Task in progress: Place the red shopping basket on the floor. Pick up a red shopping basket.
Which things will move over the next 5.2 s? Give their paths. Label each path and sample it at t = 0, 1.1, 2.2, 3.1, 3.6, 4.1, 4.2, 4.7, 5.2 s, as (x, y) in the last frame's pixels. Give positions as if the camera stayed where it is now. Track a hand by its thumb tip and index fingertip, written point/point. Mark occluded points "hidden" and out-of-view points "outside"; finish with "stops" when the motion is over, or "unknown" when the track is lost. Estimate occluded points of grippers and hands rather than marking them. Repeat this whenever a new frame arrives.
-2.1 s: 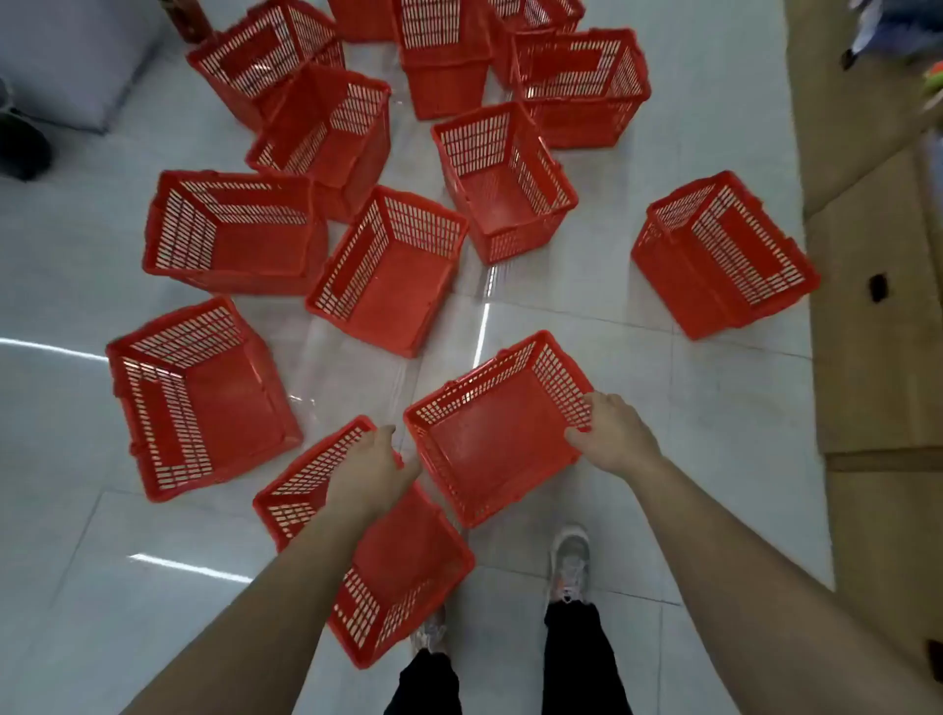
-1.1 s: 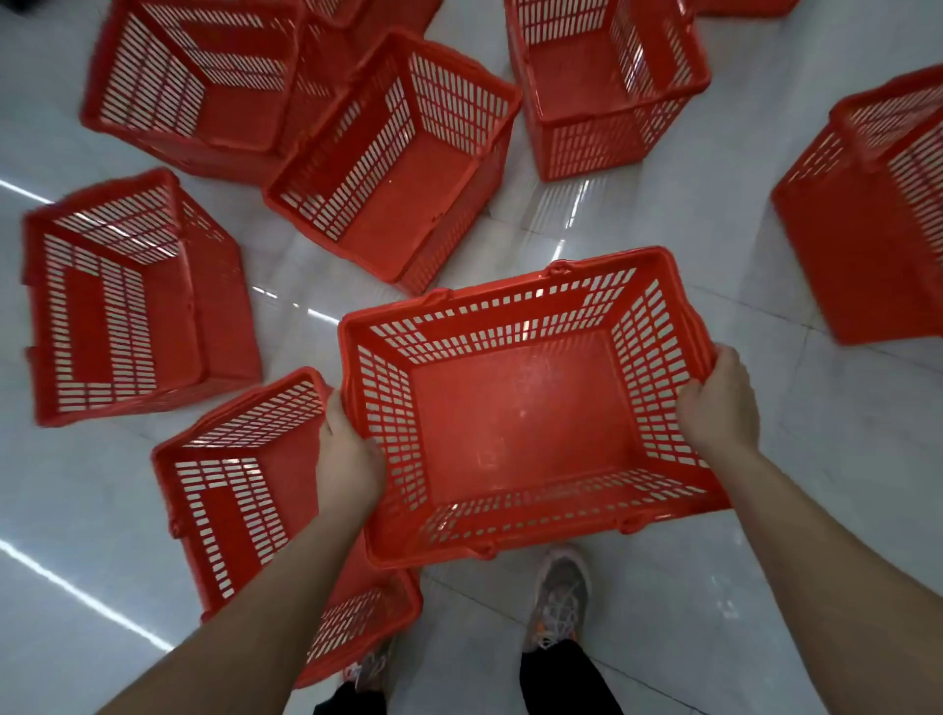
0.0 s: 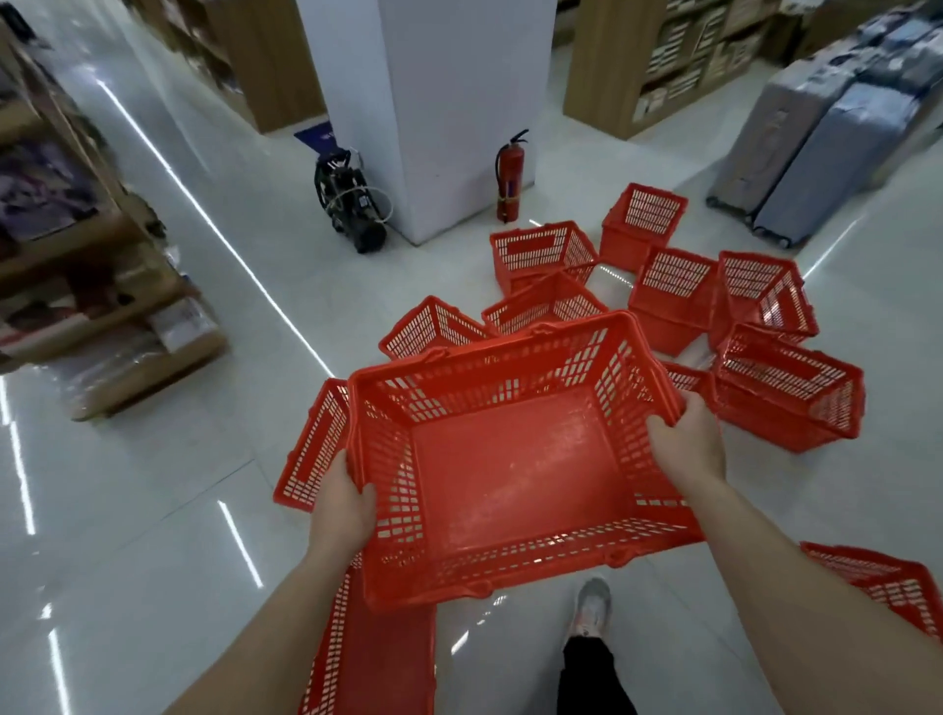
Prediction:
red shopping basket: (523, 460) (538, 430) (537, 417) (537, 417) (537, 417) hidden hidden hidden hidden
red shopping basket: (376, 656) (376, 656) (376, 656) (378, 625) (388, 537) (525, 423) (536, 416) (536, 439) hidden
left hand: (369, 483)/(366, 452) (495, 455)/(478, 444) (390, 700)/outside outside (330, 641)/(309, 661) (461, 453)/(440, 448) (475, 438)/(453, 432) (492, 460)/(476, 462) (480, 470)/(468, 475)
right hand: (653, 416)/(664, 397) (586, 404)/(586, 391) (401, 541)/(389, 522) (369, 546)/(365, 527) (426, 449)/(422, 430) (585, 375)/(584, 364) (595, 370)/(596, 359) (589, 400)/(584, 386) (582, 410)/(584, 407)

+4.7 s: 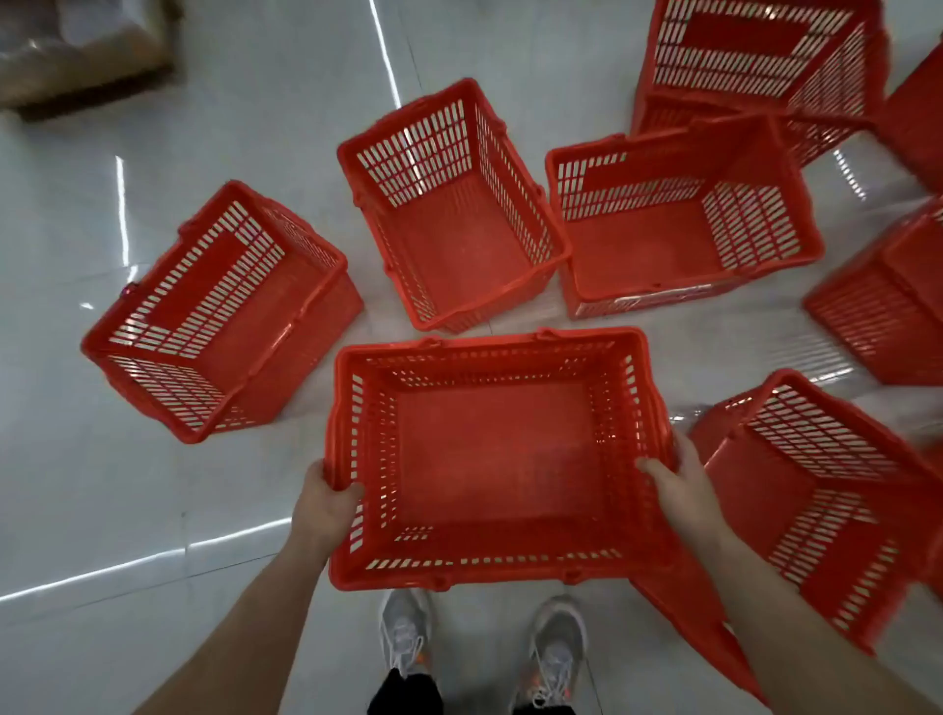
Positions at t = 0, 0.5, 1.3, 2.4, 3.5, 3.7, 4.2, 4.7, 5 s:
stack of red shopping baskets: hidden (504, 447) (562, 368) outside (751, 78) (722, 109) stops
left hand: (365, 487)/(346, 465) (376, 459)/(358, 454) (228, 262)/(216, 255) unknown
right hand: (636, 462)/(645, 424) (625, 441)/(633, 434) outside unknown

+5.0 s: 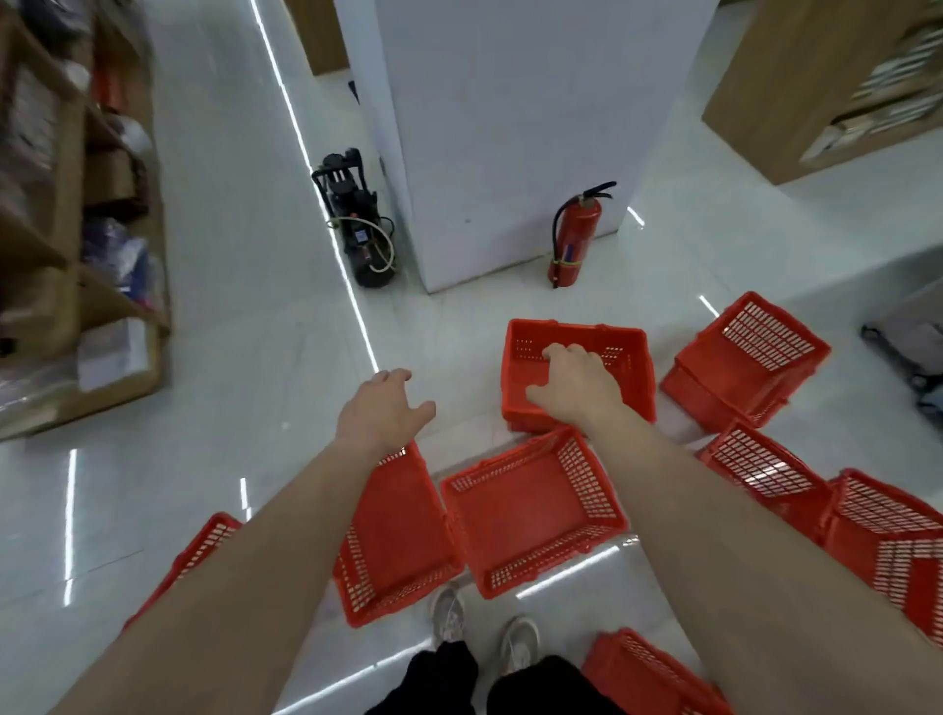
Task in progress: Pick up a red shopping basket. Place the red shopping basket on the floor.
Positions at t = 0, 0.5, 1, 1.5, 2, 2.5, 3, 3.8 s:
red shopping basket: (192, 560) (192, 560) (192, 560) (192, 560) (222, 619) (208, 618) (126, 595) (516, 534)
left hand: (430, 402)/(407, 371) outside/(144, 677) outside outside (133, 707)/outside (94, 714)/outside outside (271, 562)/(268, 520)
right hand: (530, 389)/(549, 355) (347, 590)/(365, 532) outside/(146, 653) (97, 654)/(130, 600) (251, 571)/(259, 540) (237, 556)/(242, 532) (173, 536)/(182, 510) outside/(772, 680)

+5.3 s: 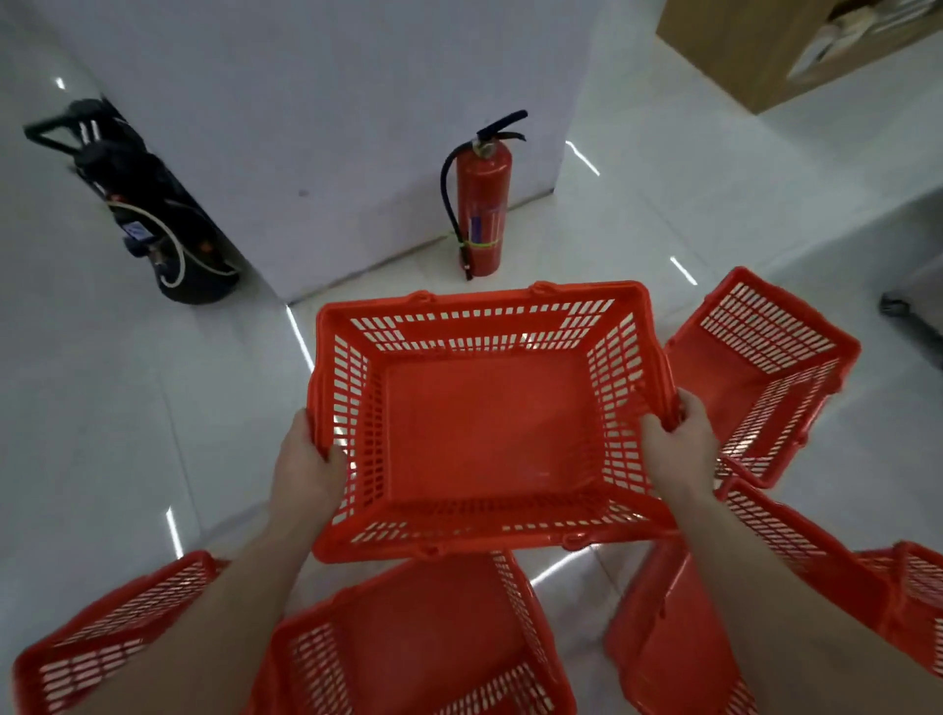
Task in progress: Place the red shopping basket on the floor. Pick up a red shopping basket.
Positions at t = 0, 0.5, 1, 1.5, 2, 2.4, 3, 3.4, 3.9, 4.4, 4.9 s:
red shopping basket: (118, 641) (118, 641) (118, 641) (118, 641) outside outside outside (118, 537) (447, 419) (469, 427) (487, 435)
left hand: (335, 443)/(333, 416) (370, 479)/(327, 446) (184, 640)/(147, 597) outside outside outside outside outside (400, 258)/(426, 253) (471, 324)/(485, 314) (436, 426)/(464, 413)
right hand: (649, 416)/(662, 392) (580, 463)/(611, 433) (381, 575)/(419, 514) outside outside/(234, 667) outside/(181, 679) outside (249, 669)/(315, 585) (507, 573)/(553, 558) (470, 519)/(505, 529) (448, 606)/(454, 617)

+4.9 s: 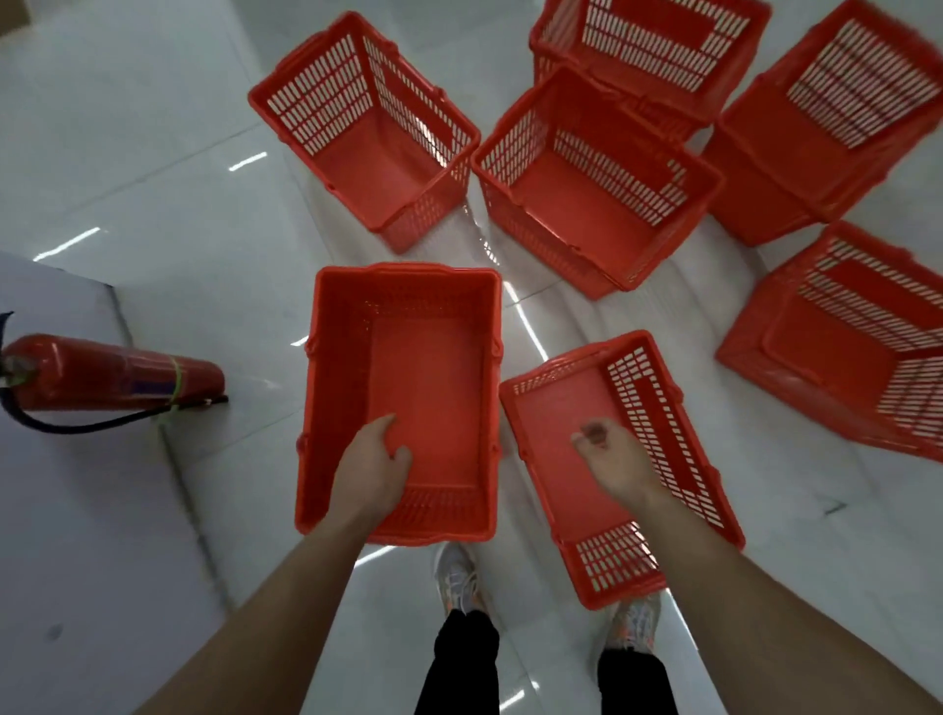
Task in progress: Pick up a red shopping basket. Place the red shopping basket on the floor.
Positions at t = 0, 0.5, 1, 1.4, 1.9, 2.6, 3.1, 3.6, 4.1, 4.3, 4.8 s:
red shopping basket: (619, 464) (619, 464) (619, 473) (692, 462) (837, 391) (432, 449) (370, 400) (415, 394) stops
left hand: (403, 448)/(390, 416) (635, 423)/(611, 378) (584, 383)/(572, 348) (604, 359)/(600, 341) (612, 272)/(590, 215) outside/(131, 671) (236, 620)/(243, 608) (370, 573)/(361, 595) (312, 477)/(305, 499) (267, 399)/(244, 422) (816, 105)/(629, 105)
right hand: (572, 438)/(580, 432) (723, 548)/(725, 547) (677, 559)/(686, 562) (800, 555)/(815, 555) outside (590, 227)/(571, 187) (373, 204)/(357, 185) (376, 246)/(357, 237) (372, 243)/(355, 202) (391, 182)/(372, 134) outside

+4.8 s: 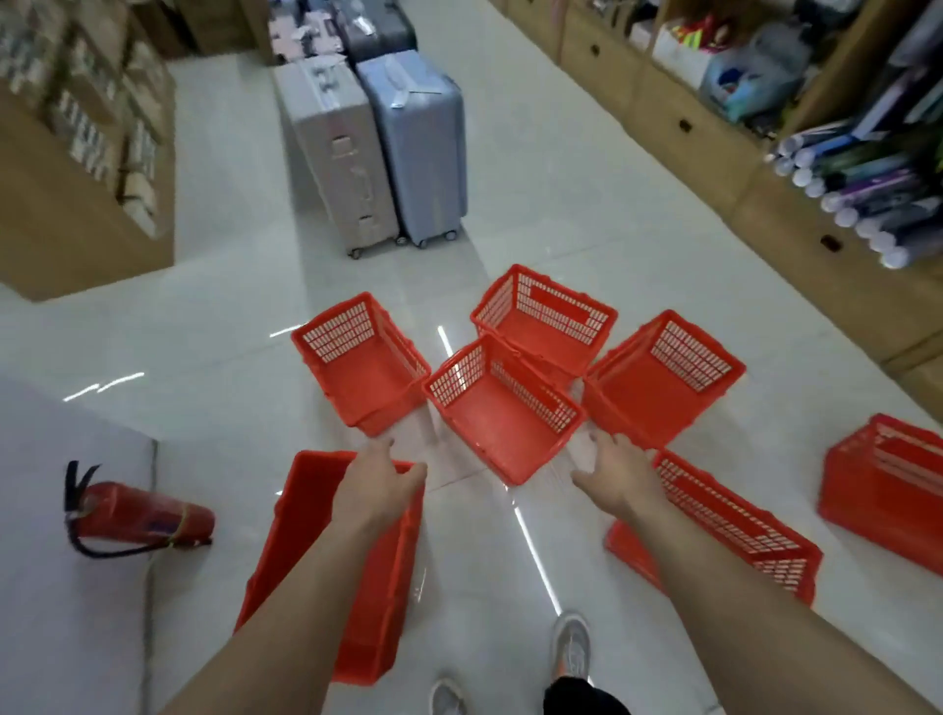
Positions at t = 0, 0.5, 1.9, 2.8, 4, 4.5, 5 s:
red shopping basket: (722, 534) (722, 534) (734, 548) (474, 509) (334, 554) stops
left hand: (423, 464)/(393, 445) (727, 520)/(688, 489) (657, 483)/(641, 469) (328, 625)/(302, 609) (286, 651)/(273, 674) (270, 560)/(235, 584) (378, 437)/(341, 414)
right hand: (575, 470)/(593, 437) (891, 625)/(909, 608) (838, 587)/(852, 589) (579, 413)/(572, 394) (345, 455)/(341, 438) (336, 438)/(324, 411) (492, 384)/(499, 339)

